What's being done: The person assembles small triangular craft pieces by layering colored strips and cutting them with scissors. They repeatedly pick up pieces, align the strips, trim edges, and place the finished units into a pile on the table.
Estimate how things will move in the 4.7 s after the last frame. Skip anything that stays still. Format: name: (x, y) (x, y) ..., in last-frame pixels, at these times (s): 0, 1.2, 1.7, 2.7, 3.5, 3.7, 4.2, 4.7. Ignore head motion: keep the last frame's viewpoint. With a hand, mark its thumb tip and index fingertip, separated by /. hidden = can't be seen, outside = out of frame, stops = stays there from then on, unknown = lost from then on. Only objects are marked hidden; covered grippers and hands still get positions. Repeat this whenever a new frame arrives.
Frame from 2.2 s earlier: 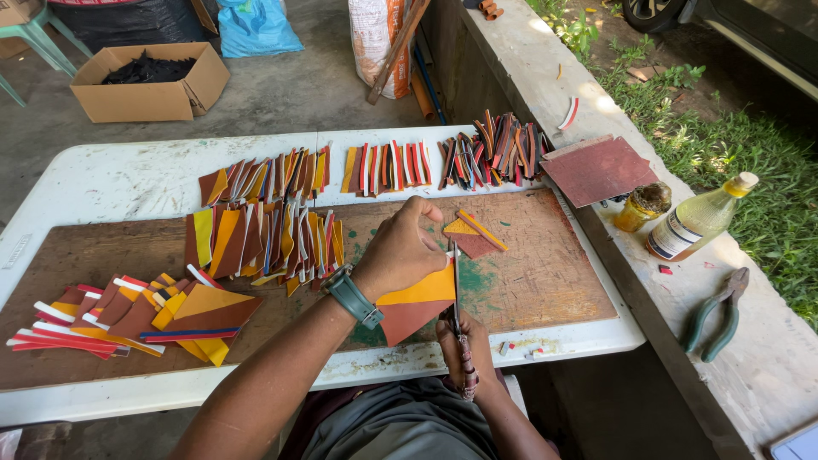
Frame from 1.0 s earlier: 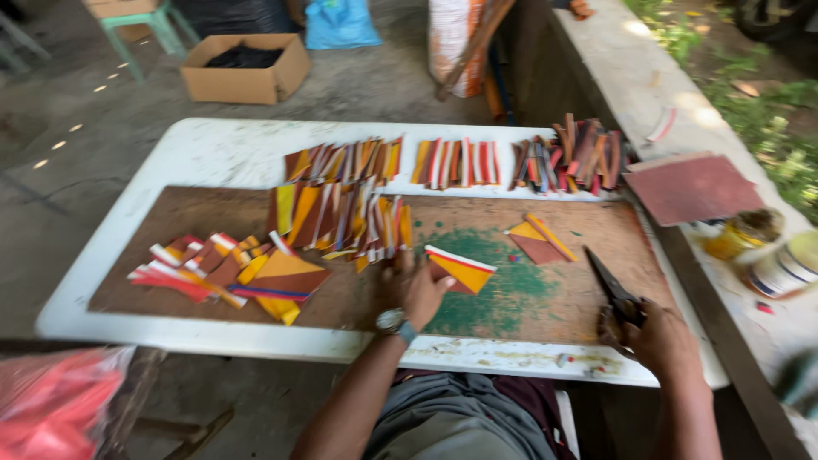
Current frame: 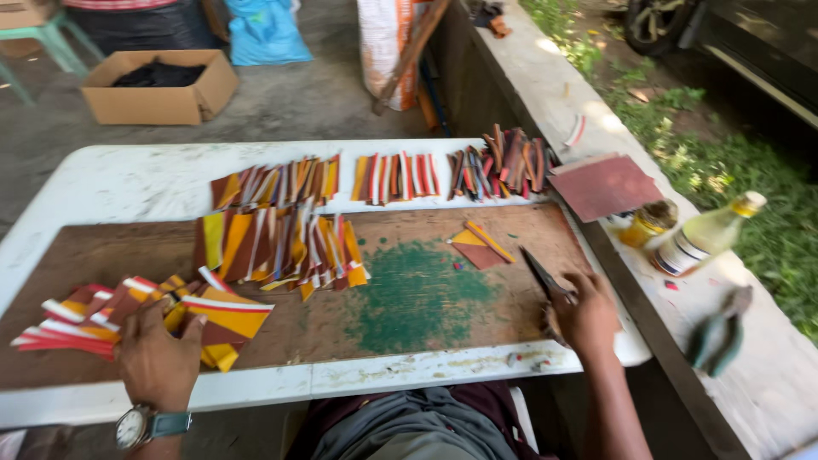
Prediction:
brown and yellow leather piece: (477, 248) (565, 248) (476, 337) (405, 302) (415, 308) (415, 309) (416, 310) (421, 315)
narrow yellow and brown strip: (489, 241) (588, 245) (494, 341) (492, 291) (445, 301) (445, 303) (441, 303) (453, 309)
left hand: (204, 317)/(170, 301) (562, 349)/(551, 348) (461, 297)/(491, 309) (416, 306)/(417, 284) (411, 304)/(428, 281) (405, 298)/(424, 287) (409, 300)/(427, 289) (437, 315)/(438, 295)
right hand: (556, 291)/(567, 276) (586, 264)/(594, 263) (512, 331)/(518, 323) (494, 301)/(491, 295) (456, 314)/(450, 306) (454, 316)/(450, 306) (451, 316)/(447, 307) (458, 317)/(454, 313)

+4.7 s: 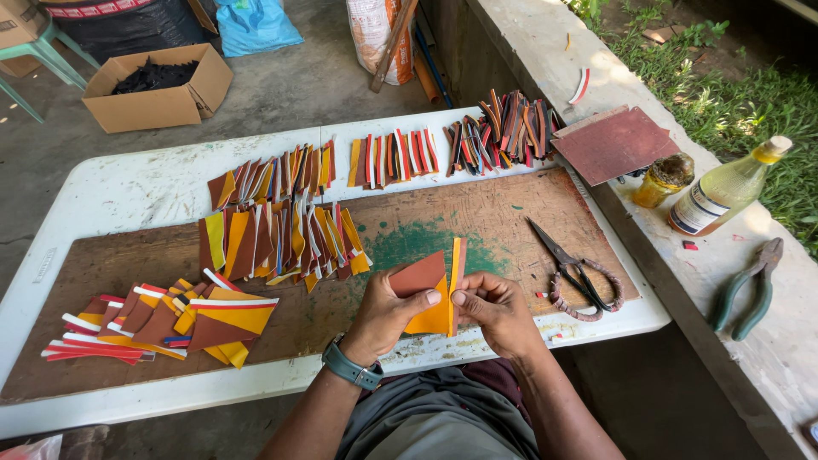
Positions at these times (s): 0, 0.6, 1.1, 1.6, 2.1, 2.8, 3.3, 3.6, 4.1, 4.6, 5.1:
brown and yellow leather piece: (423, 295) (422, 295) (422, 297) (421, 307) (430, 314) (432, 318) (433, 327) (439, 329) (430, 333) (423, 265) (423, 269)
narrow yellow and brown strip: (456, 286) (450, 288) (449, 290) (448, 299) (455, 311) (454, 309) (457, 319) (460, 321) (449, 325) (455, 262) (455, 268)
left hand: (436, 295)/(437, 275) (436, 292)/(435, 277) (434, 295)/(434, 279) (431, 287)/(435, 268) (440, 288)/(441, 278) (443, 288)/(441, 268) (447, 288)/(451, 284) (450, 288)/(451, 285) (444, 287)/(441, 287) (433, 299)/(439, 276) (435, 296)/(435, 280)
right hand: (460, 295)/(456, 291) (455, 296)/(453, 294) (453, 298)/(452, 297) (450, 300)/(453, 305) (460, 289)/(460, 286) (456, 288)/(458, 291) (470, 284)/(462, 274) (470, 283)/(465, 276) (461, 294)/(456, 287) stops

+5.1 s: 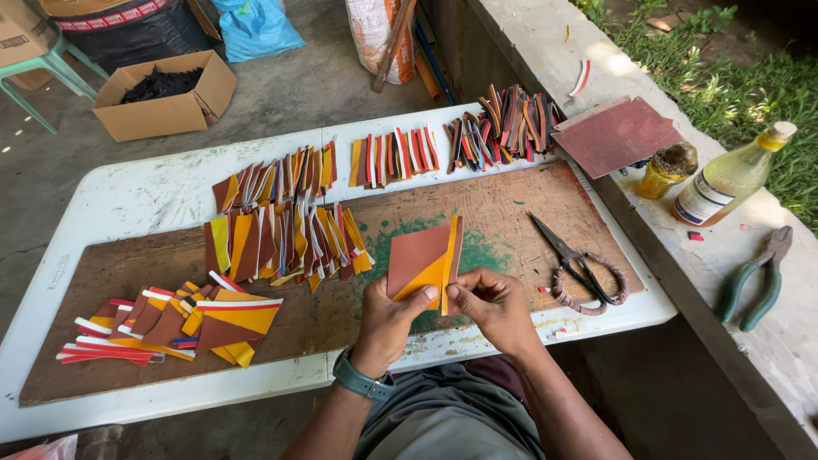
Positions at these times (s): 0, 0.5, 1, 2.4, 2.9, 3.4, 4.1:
narrow yellow and brown strip: (451, 263) (445, 256) (452, 260) (452, 260) (443, 248) (448, 249) (454, 252)
left hand: (431, 291)/(431, 275) (432, 281)/(428, 268) (431, 285)/(428, 268) (432, 279)/(425, 267) (430, 279)/(423, 257) (434, 291)/(424, 262) (438, 286)/(439, 268)

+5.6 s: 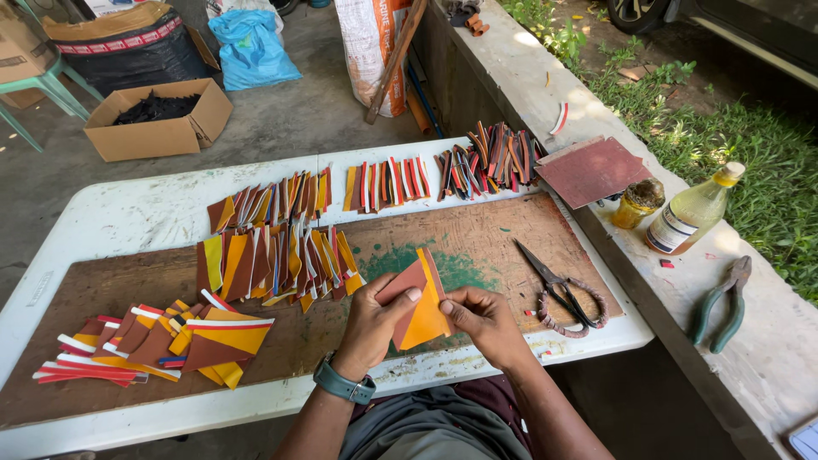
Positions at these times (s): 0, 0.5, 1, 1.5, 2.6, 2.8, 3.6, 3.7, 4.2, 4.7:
brown and yellow leather piece: (413, 308) (440, 341) (438, 341) (434, 333) (437, 340) (436, 334) (436, 339) (429, 345) (415, 303) (415, 299)
narrow yellow and brown strip: (435, 293) (456, 325) (452, 337) (448, 329) (450, 333) (448, 327) (453, 341) (445, 336) (429, 298) (430, 292)
left hand: (419, 297)/(420, 281) (435, 299)/(435, 297) (444, 340)/(435, 311) (440, 336)/(430, 310) (440, 337)/(429, 306) (441, 338)/(427, 309) (439, 337)/(425, 309) (431, 328)/(419, 308) (421, 313)/(414, 271) (415, 301)/(406, 265)
right hand: (444, 305)/(437, 305) (451, 291)/(454, 298) (449, 308)/(449, 307) (445, 310)/(442, 301) (447, 306)/(449, 303) (451, 312)/(450, 310) (442, 299)/(441, 280) (448, 293)/(446, 272) (440, 314)/(438, 313) (450, 330)/(448, 331)

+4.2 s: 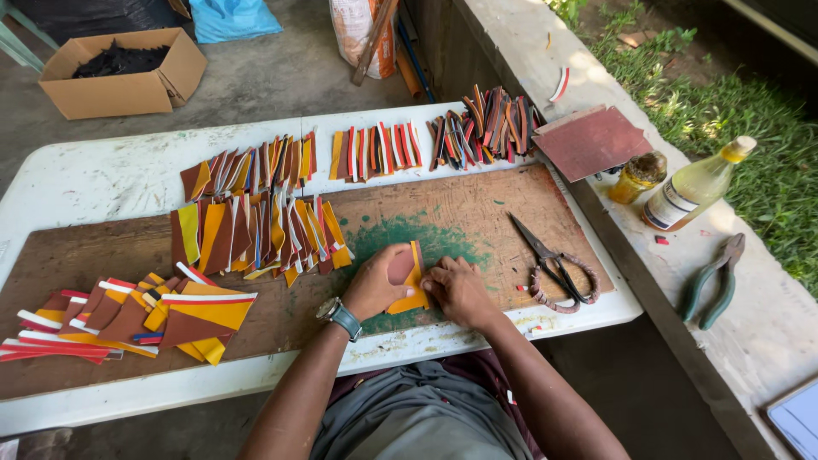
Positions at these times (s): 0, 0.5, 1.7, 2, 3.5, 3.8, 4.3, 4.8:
scissors with wrapped handles: (547, 258) (547, 258) (545, 262) (543, 276) (458, 321) (472, 311) stops
brown and yellow leather piece: (405, 280) (405, 275) (400, 267) (373, 271) (417, 287) (431, 297) (440, 304) (442, 309)
narrow yellow and brown strip: (419, 275) (420, 269) (401, 243) (390, 259) (439, 230) (457, 249) (460, 252) (461, 258)
left hand: (411, 289)/(404, 246) (404, 278)/(396, 241) (399, 285)/(396, 264) (366, 270)/(372, 254) (435, 244)/(428, 221) (452, 254)/(443, 245) (454, 257)/(440, 232) (458, 260)/(439, 235)
right hand: (430, 291)/(428, 289) (440, 307)/(438, 308) (562, 290)/(565, 266) (553, 301)/(556, 289) (442, 328)/(444, 338) (447, 317)/(448, 323) stops

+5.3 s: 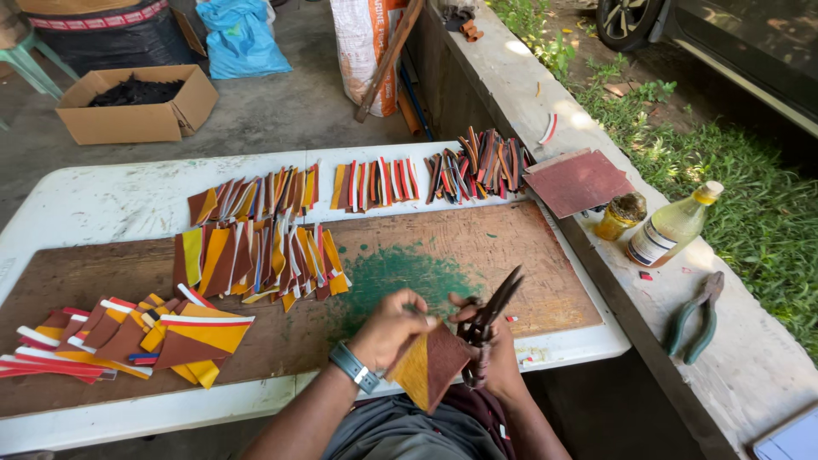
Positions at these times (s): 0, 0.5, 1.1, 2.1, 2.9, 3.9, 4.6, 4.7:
scissors with wrapped handles: (483, 323) (450, 309) (525, 290) stops
brown and yellow leather piece: (429, 364) (403, 283) (407, 256) (466, 244) (450, 237) (425, 261) (403, 274) (391, 284)
narrow yellow and brown strip: (415, 293) (385, 301) (396, 276) (442, 237) (426, 241) (401, 266) (384, 282) (376, 294)
maroon square sheets: (578, 183) (578, 183) (578, 183) (516, 238) (450, 266) (428, 281) (415, 292) (406, 298)
left hand: (435, 318)/(428, 307) (388, 287)/(396, 280) (394, 262)/(402, 254) (457, 224)/(447, 223) (430, 217)/(433, 193) (404, 235)/(407, 222) (383, 261)/(382, 239) (378, 280)/(374, 254)
right hand: (453, 336)/(463, 326) (431, 325)/(437, 317) (529, 255)/(546, 243) (450, 284)/(447, 270) (485, 286)/(486, 266) (468, 271)/(453, 269) (435, 287)/(437, 278) (428, 292)/(429, 285)

